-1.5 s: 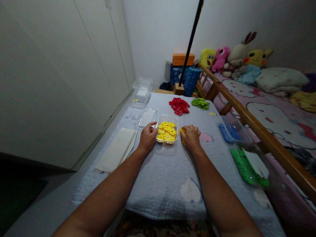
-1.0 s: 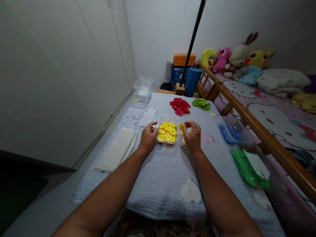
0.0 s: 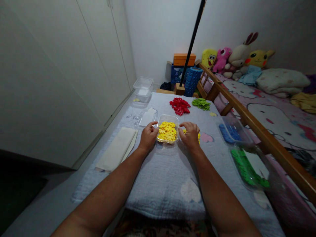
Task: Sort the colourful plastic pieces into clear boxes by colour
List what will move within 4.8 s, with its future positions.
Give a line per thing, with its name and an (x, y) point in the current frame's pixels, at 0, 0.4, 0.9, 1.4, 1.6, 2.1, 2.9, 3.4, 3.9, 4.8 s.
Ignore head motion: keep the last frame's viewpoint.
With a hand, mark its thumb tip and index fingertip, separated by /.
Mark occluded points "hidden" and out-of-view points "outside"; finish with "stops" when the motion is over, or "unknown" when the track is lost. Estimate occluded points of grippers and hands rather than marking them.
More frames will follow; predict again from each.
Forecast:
yellow plastic snowflake piece: hidden hidden (183, 133) (184, 129) (182, 125) (170, 129) hidden hidden hidden hidden
yellow plastic snowflake piece: hidden hidden hidden hidden hidden hidden hidden (182, 133) (183, 132) (171, 128)
right hand: (179, 129)/(178, 127) (185, 133)/(186, 131) (185, 132)/(185, 132) (186, 127)/(186, 127) (186, 125)/(185, 125) (174, 130)/(171, 129) (187, 132)/(188, 129) (183, 133)/(183, 131) (183, 132)/(182, 131) (174, 129)/(172, 127)

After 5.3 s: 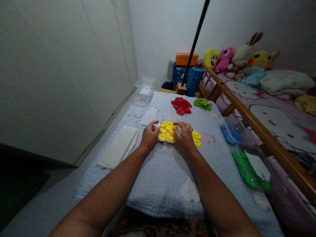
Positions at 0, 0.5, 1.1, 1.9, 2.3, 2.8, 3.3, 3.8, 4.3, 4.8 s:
yellow plastic snowflake piece: hidden hidden (188, 134) (180, 126) (173, 127) hidden hidden hidden hidden hidden
yellow plastic snowflake piece: hidden hidden hidden hidden hidden hidden (190, 135) (188, 135) (188, 127) (174, 127)
right hand: (175, 129)/(172, 125) (188, 131)/(191, 125) (188, 132)/(187, 133) (182, 125)/(183, 125) (176, 128)/(174, 128) (184, 128)/(182, 124) (186, 136)/(188, 134) (187, 132)/(187, 131) (189, 124)/(189, 127) (177, 125)/(176, 126)

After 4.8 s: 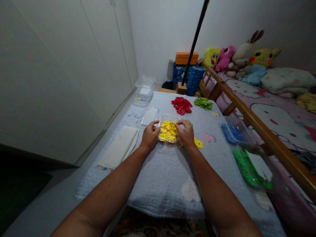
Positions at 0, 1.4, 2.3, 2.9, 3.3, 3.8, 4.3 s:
yellow plastic snowflake piece: hidden (188, 136) (190, 134) (179, 125) (173, 126) hidden hidden
right hand: (177, 125)/(176, 126) (188, 135)/(188, 135) (189, 133)/(188, 132) (180, 124)/(179, 124) (177, 123)/(174, 124) (181, 125)/(179, 124) (188, 142)/(192, 135)

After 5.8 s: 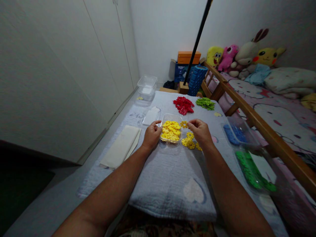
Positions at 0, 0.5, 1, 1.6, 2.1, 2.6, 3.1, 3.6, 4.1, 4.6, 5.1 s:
yellow plastic snowflake piece: (184, 124) (174, 125) hidden hidden hidden hidden hidden hidden hidden hidden hidden
yellow plastic snowflake piece: (199, 147) (199, 147) (199, 147) (201, 140) (184, 128) (165, 132) hidden hidden hidden hidden hidden
yellow plastic snowflake piece: (190, 136) (190, 136) (190, 136) (190, 136) (190, 136) (190, 136) (190, 136) (190, 134) (191, 131) (178, 129) hidden
right hand: (187, 123)/(188, 125) (176, 123)/(174, 123) (196, 143)/(197, 137) (199, 141)/(199, 143) (184, 128)/(184, 128) (168, 134)/(164, 130) (188, 130)/(189, 127) (188, 135)/(189, 133) (191, 129)/(189, 127) (180, 128)/(180, 127) (183, 128)/(183, 123)

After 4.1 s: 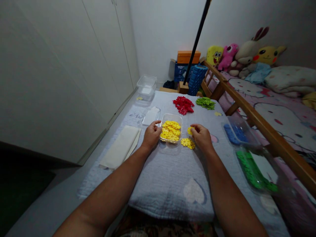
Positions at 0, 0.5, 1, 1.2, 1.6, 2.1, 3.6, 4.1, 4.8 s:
yellow plastic snowflake piece: (190, 131) (177, 129) hidden hidden hidden hidden hidden hidden hidden
yellow plastic snowflake piece: (184, 142) (184, 142) (184, 142) (184, 142) (185, 140) (188, 135) hidden hidden hidden
right hand: (191, 129)/(189, 127) (179, 128)/(179, 127) (183, 128)/(183, 122) (186, 132)/(188, 127) (186, 144)/(186, 137) (191, 135)/(189, 136) (182, 122)/(180, 120) (188, 143)/(188, 138) (190, 138)/(192, 137)

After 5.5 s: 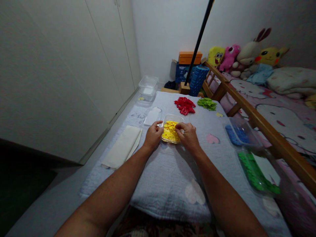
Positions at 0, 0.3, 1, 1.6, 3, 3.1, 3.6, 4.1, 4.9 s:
left hand: (163, 128)/(163, 123) (163, 128)/(163, 123) (163, 129)/(163, 123) (164, 128)/(163, 123) (163, 129)/(163, 123) (163, 128)/(163, 123) (163, 128)/(164, 123) (153, 124)/(153, 118) (155, 127)/(156, 127)
right hand: (176, 130)/(174, 129) (180, 130)/(176, 125) (191, 148)/(190, 142) (191, 142)/(190, 141) (183, 124)/(180, 121) (185, 124)/(182, 122) (189, 127)/(187, 128) (187, 129)/(185, 131) (187, 130)/(185, 131)

